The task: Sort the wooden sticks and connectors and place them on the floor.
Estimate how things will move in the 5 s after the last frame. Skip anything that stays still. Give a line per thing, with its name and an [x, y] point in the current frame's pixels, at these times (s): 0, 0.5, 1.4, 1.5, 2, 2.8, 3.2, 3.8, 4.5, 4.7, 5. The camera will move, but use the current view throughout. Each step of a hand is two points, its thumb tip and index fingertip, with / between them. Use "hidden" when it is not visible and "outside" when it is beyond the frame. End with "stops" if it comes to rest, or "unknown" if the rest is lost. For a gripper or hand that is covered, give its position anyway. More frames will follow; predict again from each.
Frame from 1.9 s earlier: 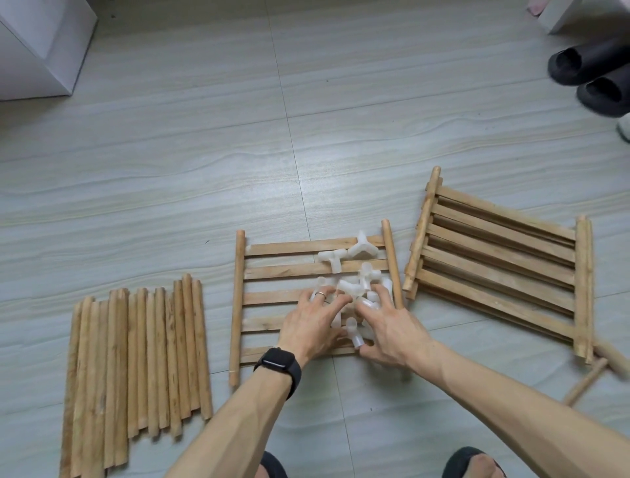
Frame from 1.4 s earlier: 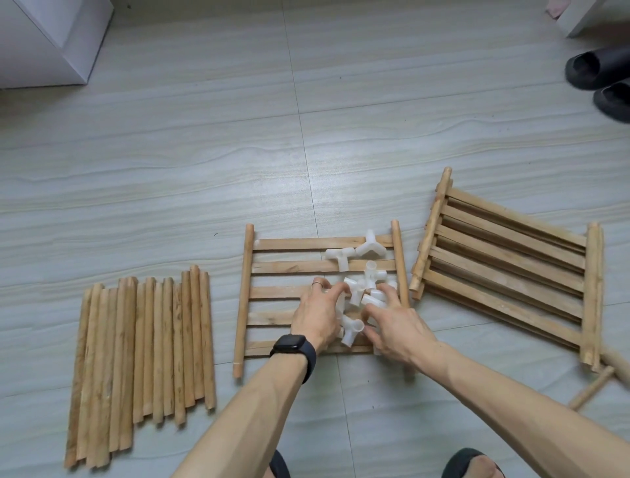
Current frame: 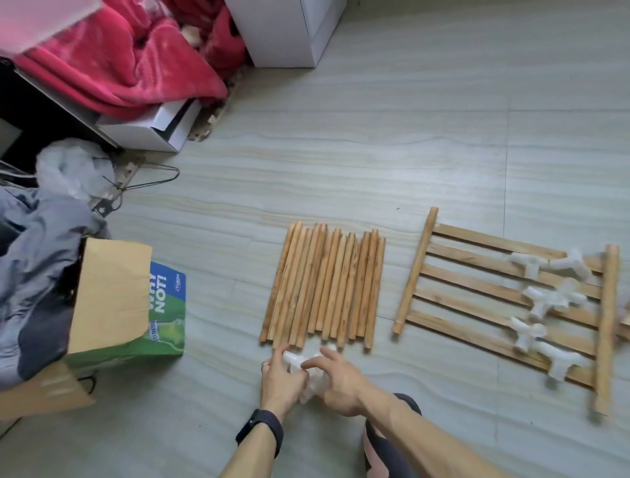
handful of white plastic connectors: [320, 369] [343, 374] hidden hidden hidden hidden hidden hidden hidden hidden hidden
handful of white plastic connectors: [530, 264] [530, 264] [530, 264] [530, 264] [531, 263] [298, 318] [294, 357] hidden hidden hidden hidden
handful of white plastic connectors: [553, 298] [553, 298] [553, 298] [553, 298] [543, 300] [387, 331] [320, 368] hidden hidden hidden hidden
left hand: [303, 372]/[293, 344] [343, 326]/[340, 306] [528, 298]/[528, 288] [516, 269]/[532, 254] [521, 277]/[535, 270] [300, 329]/[308, 318] [295, 367]/[297, 346] [341, 324]/[342, 315] [470, 279]/[467, 247] [467, 299]/[463, 260] [467, 301]/[464, 261]
right hand: [324, 389]/[303, 362] [395, 341]/[376, 323] [575, 345]/[577, 336] [580, 330]/[579, 303] [536, 315]/[542, 291] [382, 343]/[391, 317] [325, 386]/[322, 352] [436, 317]/[428, 302] [579, 285]/[580, 245] [567, 290]/[564, 250] [572, 284]/[557, 266]

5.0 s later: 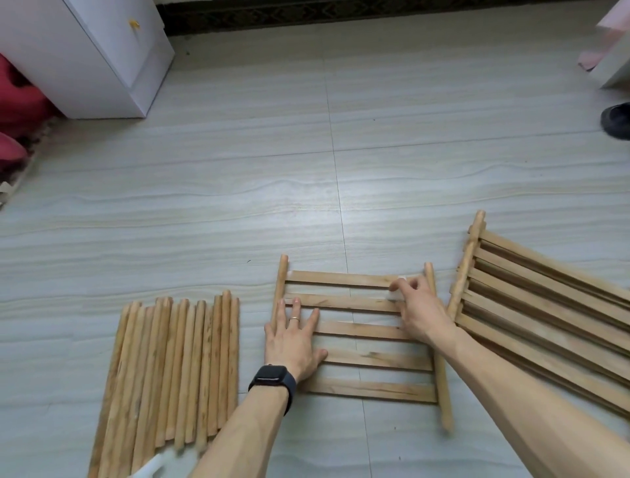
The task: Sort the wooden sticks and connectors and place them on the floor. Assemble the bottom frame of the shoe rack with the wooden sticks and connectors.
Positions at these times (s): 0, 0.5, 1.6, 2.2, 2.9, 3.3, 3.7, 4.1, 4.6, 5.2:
white plastic corner connector: [400, 285] [308, 336] outside stops
white plastic corner connector: hidden hidden outside [235, 476] [239, 408] [237, 418] [243, 424] [272, 410] [274, 403] [255, 425]
left hand: [325, 346]/[316, 303] [301, 336]/[306, 326] [189, 475]/[152, 465] [239, 477]/[234, 452] [222, 390]/[229, 399] [231, 393]/[226, 413] [253, 399]/[243, 411] [267, 411]/[263, 399] [273, 413]/[265, 399] [250, 428]/[245, 412]
right hand: [404, 303]/[391, 289] [327, 340]/[327, 336] [302, 428]/[282, 370] [302, 427]/[281, 371] [317, 398]/[290, 371] [317, 393]/[299, 369] [246, 413]/[248, 398] [281, 392]/[282, 395] [277, 406]/[272, 395] [295, 401]/[294, 377]

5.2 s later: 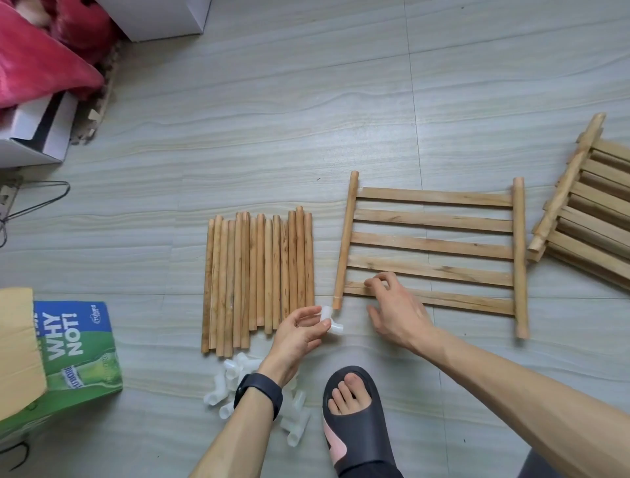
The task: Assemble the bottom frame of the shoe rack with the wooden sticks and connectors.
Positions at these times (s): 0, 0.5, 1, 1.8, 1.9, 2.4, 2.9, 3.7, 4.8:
white plastic corner connector: [331, 321] [334, 331] [343, 322] [343, 321] [344, 325] [348, 331] [346, 330] [351, 333] [351, 333]
left hand: [330, 321]/[323, 309] [335, 332]/[330, 316] [341, 324]/[335, 310] [349, 325]/[340, 304] [350, 335]/[335, 285] [348, 331]/[342, 278] [335, 326]/[340, 284] [277, 362]/[283, 352] [372, 228]/[376, 231]
right hand: [369, 303]/[367, 285] [380, 297]/[371, 284] [384, 299]/[371, 281] [394, 304]/[371, 280] [393, 304]/[370, 281] [391, 307]/[369, 282] [392, 312]/[368, 283] [374, 312]/[365, 284] [386, 236]/[381, 233]

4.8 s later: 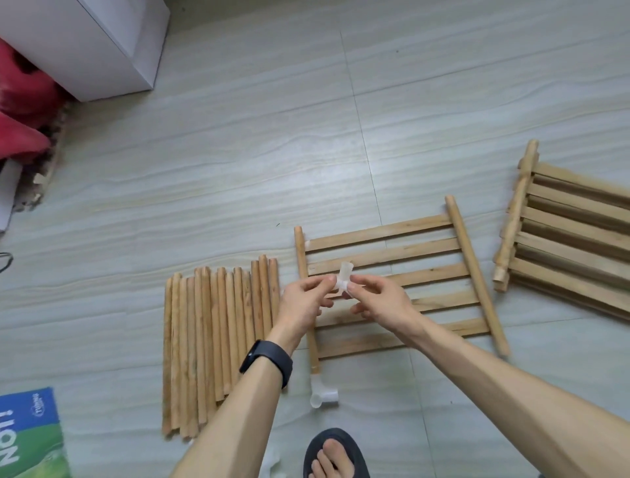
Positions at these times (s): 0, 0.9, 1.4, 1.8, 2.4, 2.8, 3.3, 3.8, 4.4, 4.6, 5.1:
white plastic corner connector: [344, 279] [285, 211] [295, 215] [296, 214] [298, 217] [294, 220] stops
white plastic corner connector: hidden hidden hidden hidden hidden hidden hidden hidden hidden [219, 444] [244, 400]
left hand: [333, 276]/[337, 277] [281, 206]/[277, 208] [287, 205]/[284, 206] [288, 210]/[291, 207] [291, 214]/[289, 212] [300, 237]/[283, 215] [300, 237]/[290, 214] [294, 252]/[286, 222] [213, 392]/[212, 391] [219, 443]/[203, 435] [258, 400]/[245, 398]
right hand: [348, 282]/[343, 278] [361, 303]/[360, 273] [357, 318]/[361, 272] [357, 319]/[361, 271] [359, 320]/[361, 271] [360, 320]/[361, 270] [358, 319]/[360, 271] [359, 321]/[363, 273] stops

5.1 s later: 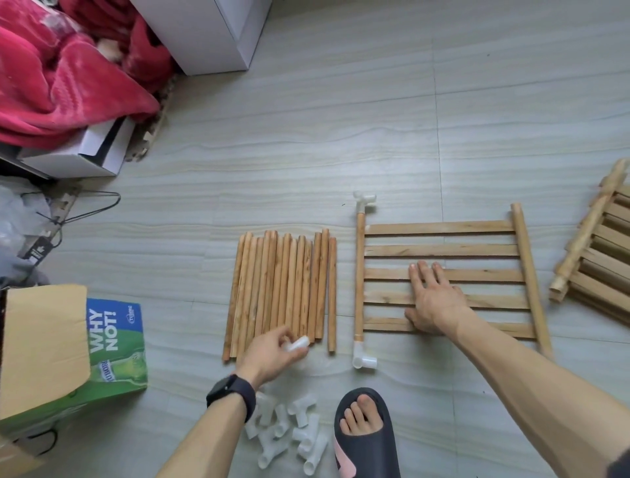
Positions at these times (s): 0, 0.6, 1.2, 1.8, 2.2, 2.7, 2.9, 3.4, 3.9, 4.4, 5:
white plastic corner connector: [363, 200] [363, 200] [377, 206] [381, 201] [379, 194] stops
white plastic corner connector: [297, 344] [434, 245] [538, 215] [544, 207] [540, 213] [525, 204] [525, 201] [512, 212] [515, 217] [523, 217] [505, 191]
left hand: [309, 346]/[297, 343] [430, 219]/[441, 228] [376, 205]/[372, 205] [375, 205]/[372, 207] [384, 206]/[375, 195] [472, 274]/[459, 229] [473, 275]/[459, 229] [472, 275]/[459, 231] [471, 276]/[458, 233] [471, 275]/[459, 233] [417, 259]/[421, 229]
right hand: [405, 306]/[414, 264] [436, 224]/[423, 231] [540, 195]/[544, 205] [543, 189]/[532, 199] [541, 197]/[530, 204] [532, 189]/[527, 198] [527, 186]/[523, 194] [508, 199]/[514, 210] [516, 207]/[524, 216] [520, 216]/[528, 215] [429, 311]/[434, 281]

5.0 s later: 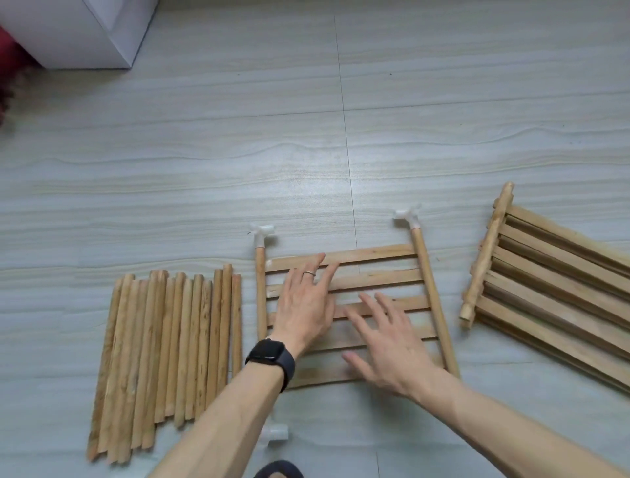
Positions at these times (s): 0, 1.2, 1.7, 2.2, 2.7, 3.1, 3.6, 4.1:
white plastic corner connector: hidden hidden [265, 399] [423, 391] [428, 394] [438, 414] [438, 405] [439, 403]
left hand: [331, 295]/[334, 260] outside/[163, 464] [266, 376]/[258, 375] [430, 356]/[405, 370] [421, 362]/[405, 393] [354, 365]/[372, 346] [353, 352]/[371, 337] [351, 353]/[373, 334]
right hand: [347, 355]/[352, 316] [331, 353]/[320, 311] [331, 360]/[337, 326] [436, 388]/[430, 382] [428, 402]/[422, 397] [438, 419]/[438, 410] [444, 409]/[437, 396] [445, 406]/[438, 390]

